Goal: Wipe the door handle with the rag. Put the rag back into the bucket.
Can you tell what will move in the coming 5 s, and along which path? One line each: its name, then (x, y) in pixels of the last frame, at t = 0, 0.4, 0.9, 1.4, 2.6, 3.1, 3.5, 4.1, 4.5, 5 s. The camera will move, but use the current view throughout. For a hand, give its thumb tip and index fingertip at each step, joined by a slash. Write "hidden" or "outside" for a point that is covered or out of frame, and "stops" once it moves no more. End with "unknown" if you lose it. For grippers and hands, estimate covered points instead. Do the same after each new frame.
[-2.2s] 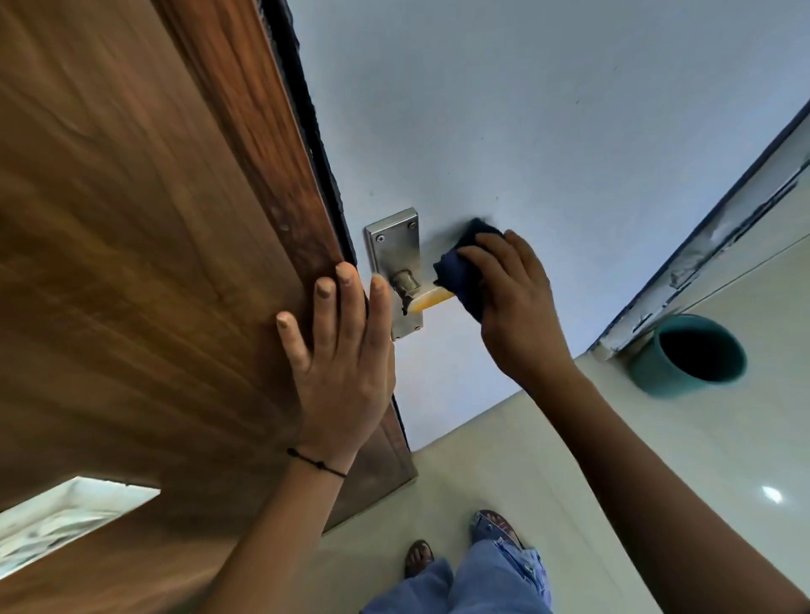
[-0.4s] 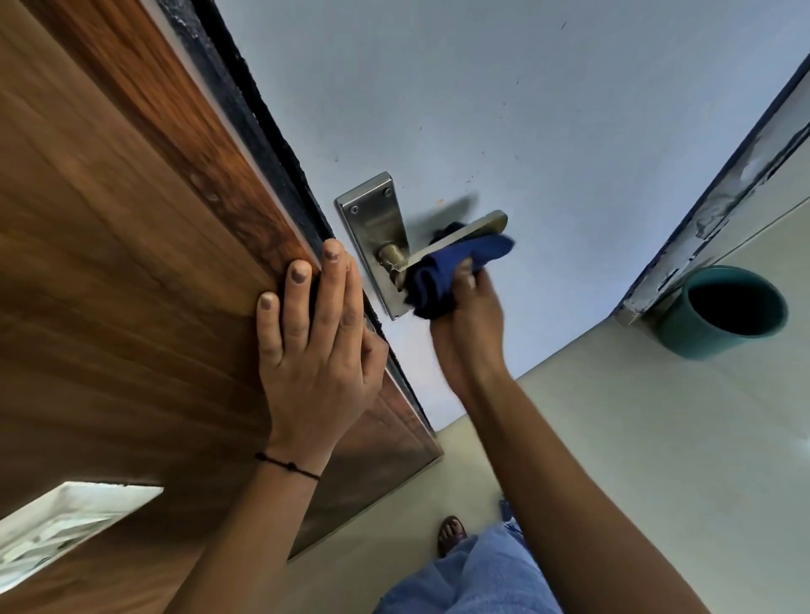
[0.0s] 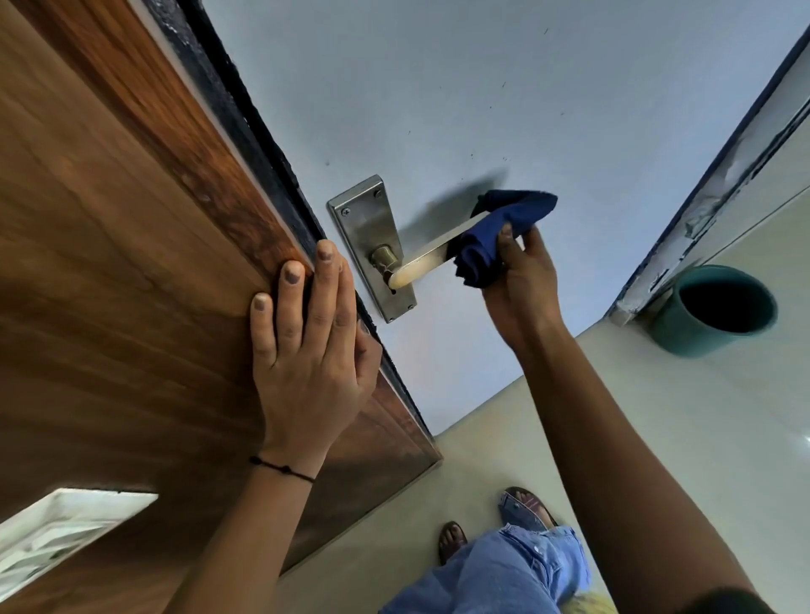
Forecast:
dark blue rag: (496, 232) (426, 238) (407, 287) (401, 293) (406, 305) (437, 288) (423, 277) (549, 242) (802, 251) outside
left hand: (354, 317)/(339, 256) (354, 317)/(337, 254) (351, 319)/(326, 256) (354, 316)/(333, 259) (355, 323)/(338, 262) (353, 320)/(337, 259) (354, 321)/(338, 261) (421, 303)/(409, 220) (764, 244)/(773, 254) outside
right hand: (499, 230)/(491, 217) (446, 264)/(430, 212) (413, 291)/(434, 264) (390, 295)/(379, 271) (419, 314)/(423, 275) (456, 304)/(452, 265) (447, 297)/(433, 255) (560, 245)/(562, 222) outside/(785, 231) outside

